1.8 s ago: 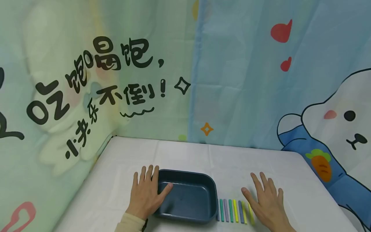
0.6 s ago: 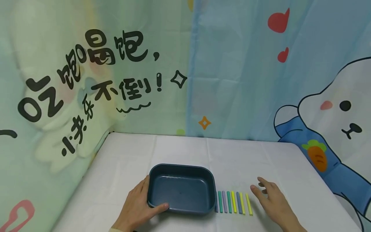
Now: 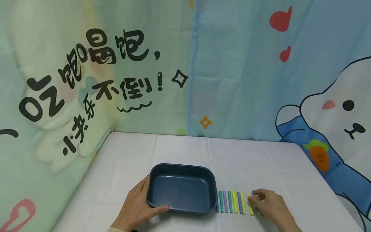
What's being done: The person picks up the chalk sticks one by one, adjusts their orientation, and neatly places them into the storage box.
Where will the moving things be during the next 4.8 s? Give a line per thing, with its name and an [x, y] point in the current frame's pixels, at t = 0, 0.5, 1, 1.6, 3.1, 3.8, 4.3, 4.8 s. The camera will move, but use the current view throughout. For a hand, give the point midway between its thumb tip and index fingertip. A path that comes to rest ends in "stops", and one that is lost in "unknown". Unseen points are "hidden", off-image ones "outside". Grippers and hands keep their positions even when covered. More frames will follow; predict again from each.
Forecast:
yellow chalk stick: [250, 204] [250, 204] [248, 199] [232, 184] [173, 182] [163, 187] stops
right hand: [257, 191] [257, 195] [255, 189] [241, 174] [187, 174] [178, 180] [178, 183] [177, 184]

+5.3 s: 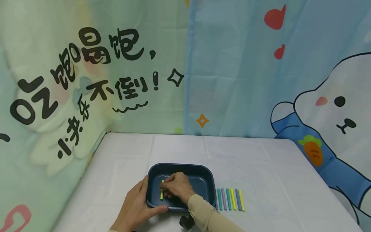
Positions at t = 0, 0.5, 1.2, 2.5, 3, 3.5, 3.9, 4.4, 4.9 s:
right hand: [176, 181] [180, 178] [198, 170] [227, 169] [242, 172] [250, 182] [251, 189] stops

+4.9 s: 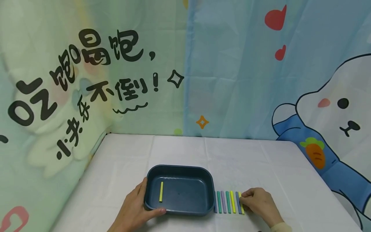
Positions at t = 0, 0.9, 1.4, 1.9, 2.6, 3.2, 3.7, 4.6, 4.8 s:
yellow chalk stick: [241, 203] [242, 198] [234, 191] [223, 187] [207, 181] [192, 183] [180, 185] [169, 189] [168, 189]
right hand: [249, 194] [250, 189] [244, 181] [234, 177] [219, 171] [205, 173] [193, 176] [184, 182] [184, 182]

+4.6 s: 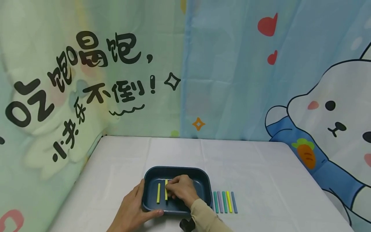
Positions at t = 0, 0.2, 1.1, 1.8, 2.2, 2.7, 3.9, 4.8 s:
right hand: [181, 182] [181, 182] [178, 184] [177, 182] [181, 178] [190, 174] [224, 170] [241, 184]

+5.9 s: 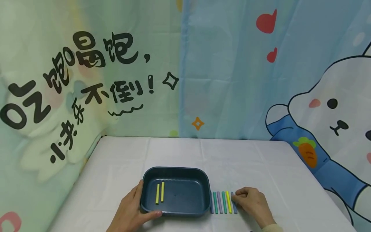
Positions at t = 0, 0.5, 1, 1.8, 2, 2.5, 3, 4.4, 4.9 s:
blue chalk stick: [234, 203] [233, 203] [233, 202] [232, 199] [232, 198] [228, 194] [221, 190] [186, 181] [178, 183]
right hand: [243, 191] [241, 192] [242, 192] [242, 188] [241, 186] [238, 182] [231, 178] [199, 171] [192, 172]

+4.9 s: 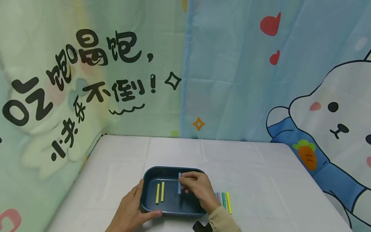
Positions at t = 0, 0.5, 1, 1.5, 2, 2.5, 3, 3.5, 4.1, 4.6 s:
blue chalk stick: [179, 183] [175, 184] [171, 187] [168, 190] stops
right hand: [193, 173] [188, 174] [184, 178] [181, 180] [181, 182] [180, 183] [180, 182] [180, 182] [184, 179] [196, 175]

